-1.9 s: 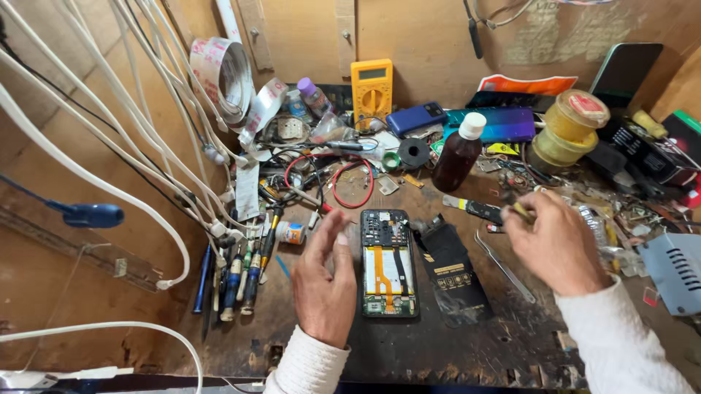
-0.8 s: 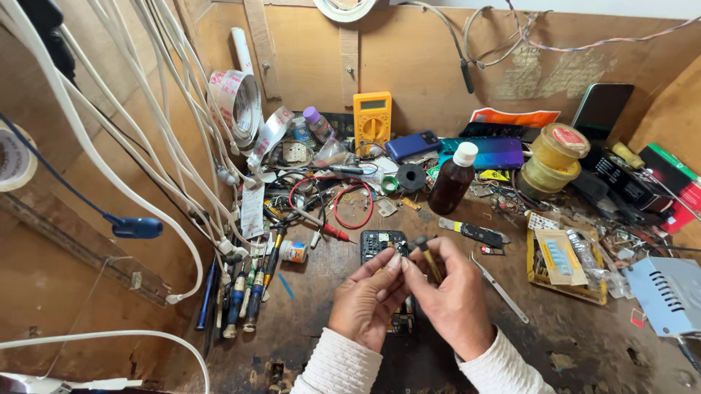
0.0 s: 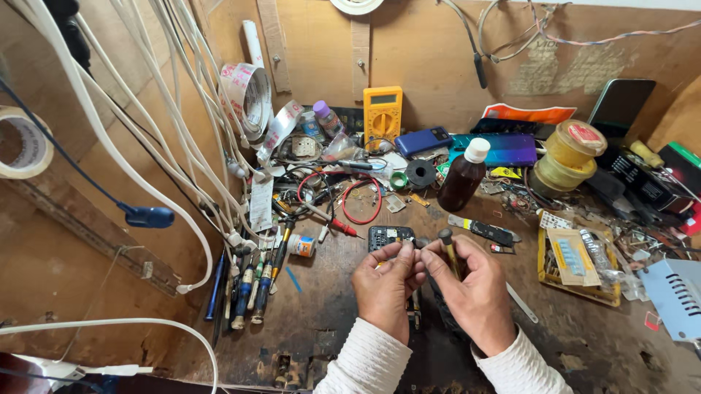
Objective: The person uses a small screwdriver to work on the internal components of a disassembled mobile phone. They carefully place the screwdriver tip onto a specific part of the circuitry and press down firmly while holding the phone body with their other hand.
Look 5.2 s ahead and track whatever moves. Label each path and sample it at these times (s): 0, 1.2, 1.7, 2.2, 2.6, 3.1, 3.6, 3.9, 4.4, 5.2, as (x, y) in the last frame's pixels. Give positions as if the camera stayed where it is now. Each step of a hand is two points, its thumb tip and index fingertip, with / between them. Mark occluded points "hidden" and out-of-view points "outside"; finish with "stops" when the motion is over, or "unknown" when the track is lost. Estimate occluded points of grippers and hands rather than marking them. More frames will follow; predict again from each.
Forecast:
small brass screwdriver with black cap: (451, 253) (436, 260) (431, 251) (422, 255) (416, 255) (448, 230) (461, 245) (457, 248) (453, 250) (447, 248)
left hand: (407, 248)/(399, 248) (409, 252)/(397, 254) (388, 287)/(391, 264) (399, 299)/(389, 259) (399, 298)/(390, 264) (391, 301)/(389, 269) (413, 294)/(400, 262) (416, 293)/(400, 262) (421, 297)/(407, 259) (418, 295)/(406, 265)
right hand: (428, 256)/(429, 256) (426, 266)/(435, 256) (426, 259)/(434, 249) (418, 264)/(424, 250) (417, 265)/(422, 251) (435, 236)/(439, 234) (454, 242)/(463, 231) (449, 246)/(471, 224) (449, 250)/(467, 226) (440, 248)/(455, 226)

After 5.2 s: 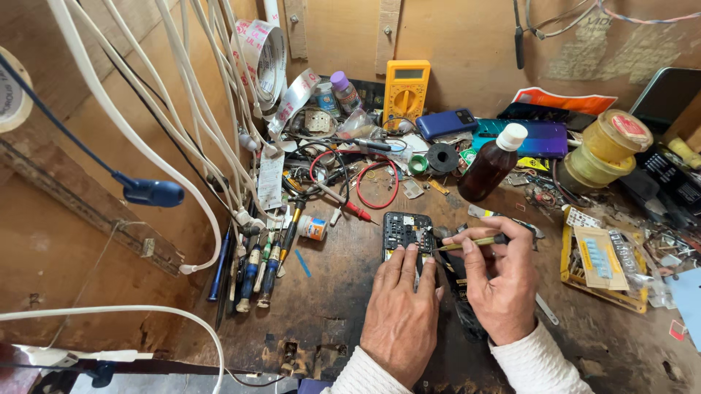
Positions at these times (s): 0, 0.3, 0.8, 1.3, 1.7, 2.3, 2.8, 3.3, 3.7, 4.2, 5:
small brass screwdriver with black cap: (473, 243) (463, 238) (458, 234) (457, 232) (460, 229) (457, 231) (456, 230) (456, 230) (455, 228) (457, 231) (470, 234)
left hand: (437, 290)/(425, 257) (434, 290)/(424, 257) (432, 290)/(421, 258) (432, 288)/(421, 257) (432, 288)/(424, 257) (430, 292)/(421, 258) (430, 288)/(421, 257) (434, 292)/(424, 258) (433, 289)/(423, 256) (434, 291)/(423, 257) (423, 302)/(400, 258)
right hand: (466, 242)/(484, 220) (458, 237)/(470, 215) (451, 233)/(466, 212) (441, 233)/(462, 218) (442, 236)/(455, 217) (439, 235)/(454, 217) (438, 232)/(456, 217) (433, 228)/(453, 214) (444, 238)/(455, 221) (438, 234)/(455, 221) (450, 238)/(472, 226)

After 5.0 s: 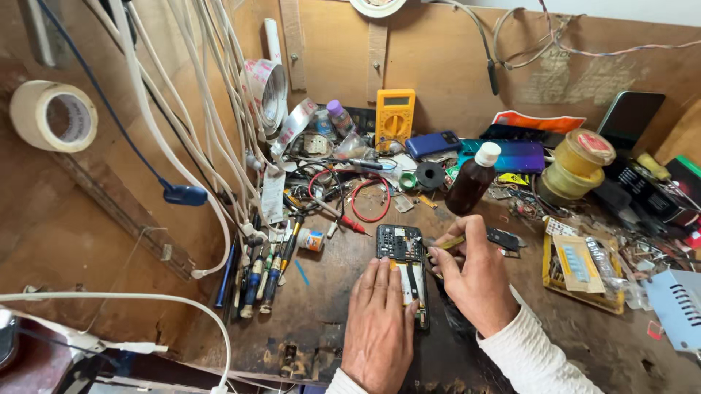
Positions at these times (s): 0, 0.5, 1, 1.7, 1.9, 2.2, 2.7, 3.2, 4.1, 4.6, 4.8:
small brass screwdriver with black cap: (451, 243) (441, 237) (436, 235) (493, 257) (477, 255) (478, 256) (479, 249) (417, 265) (455, 277) (453, 273) (443, 268)
black inner phone cover with flexible sheet: hidden hidden hidden (450, 259) (450, 258) (450, 259) (447, 256) (403, 252) (393, 264) (400, 264) (401, 267)
left hand: (412, 306)/(391, 266) (438, 306)/(412, 260) (437, 306)/(412, 260) (434, 305)/(414, 260) (432, 303)/(413, 261) (431, 303)/(412, 260) (429, 301)/(413, 259) (374, 293)/(361, 263) (379, 280)/(369, 258) (374, 282)/(372, 256) (375, 296)/(385, 256)
right hand: (434, 248)/(452, 236) (430, 240)/(441, 228) (421, 237)/(435, 224) (474, 256)/(487, 251) (441, 266)/(477, 248) (441, 268)/(477, 255) (451, 257)/(466, 248) (407, 259)/(410, 248) (432, 273)/(439, 268) (431, 271)/(440, 269) (417, 266)/(436, 270)

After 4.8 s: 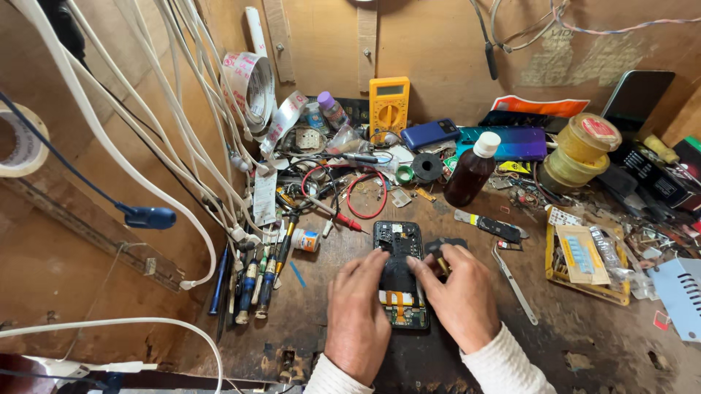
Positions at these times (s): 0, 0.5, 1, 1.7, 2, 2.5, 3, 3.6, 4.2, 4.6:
small brass screwdriver with black cap: (441, 263) (435, 259) (433, 261) (427, 261) (428, 264) (429, 261) (414, 261) (400, 270) stops
left hand: (371, 296)/(379, 254) (382, 308)/(388, 257) (389, 289)/(385, 246) (392, 272)/(382, 233) (397, 271)/(384, 231) (376, 292)/(380, 239) (396, 283)/(382, 242) (410, 301)/(383, 257) (411, 321)/(391, 276) (412, 321)/(389, 277)
right hand: (414, 262)/(434, 266) (405, 264)/(433, 272) (403, 265)/(433, 271) (406, 264)/(429, 267) (406, 265)/(430, 268) (403, 264)/(433, 271) (411, 254)/(406, 218) (400, 268)/(383, 224) (404, 262)/(388, 225) (402, 266)/(379, 229)

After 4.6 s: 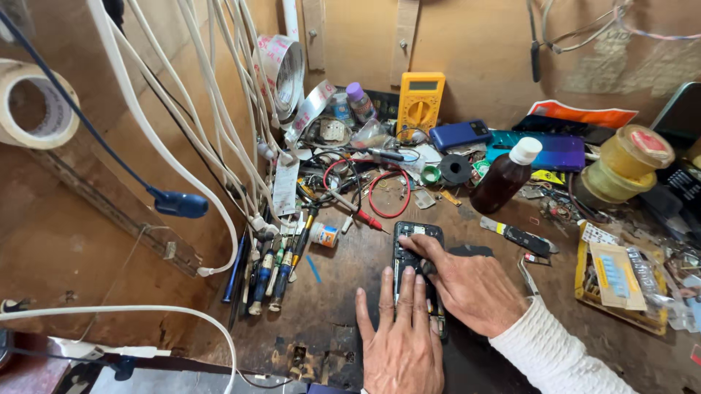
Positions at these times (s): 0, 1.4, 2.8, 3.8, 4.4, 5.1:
small brass screwdriver with black cap: (429, 274) (444, 272) (475, 249) (456, 220) (460, 215) (461, 210)
left hand: (435, 326)/(415, 280) (441, 328)/(414, 278) (447, 309)/(436, 268) (445, 307)/(435, 267) (455, 293)/(434, 254) (448, 296)/(433, 257)
right hand: (429, 269)/(408, 229) (446, 277)/(439, 222) (464, 246)/(460, 234) (428, 239)/(446, 233) (430, 234)/(451, 229) (434, 221)/(453, 222)

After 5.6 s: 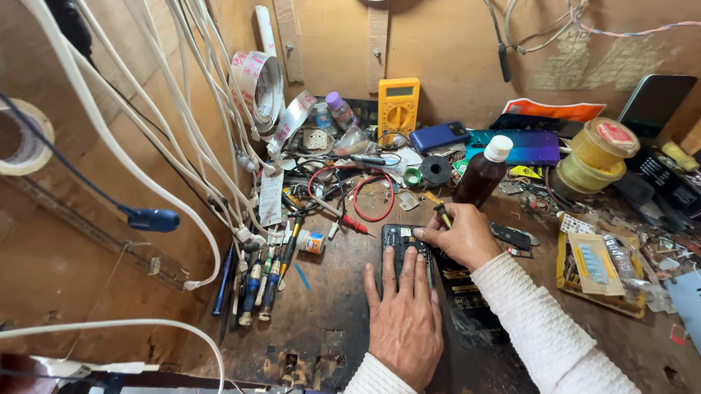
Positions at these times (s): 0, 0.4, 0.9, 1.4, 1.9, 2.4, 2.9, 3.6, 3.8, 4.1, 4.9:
left hand: (434, 298)/(416, 257) (401, 289)/(390, 243) (401, 287)/(401, 249) (400, 288)/(401, 250) (394, 288)/(399, 251) (385, 280)/(379, 233) (437, 305)/(415, 252) (444, 311)/(408, 248) (445, 309)/(417, 252) (440, 308)/(418, 258) (432, 301)/(406, 251)

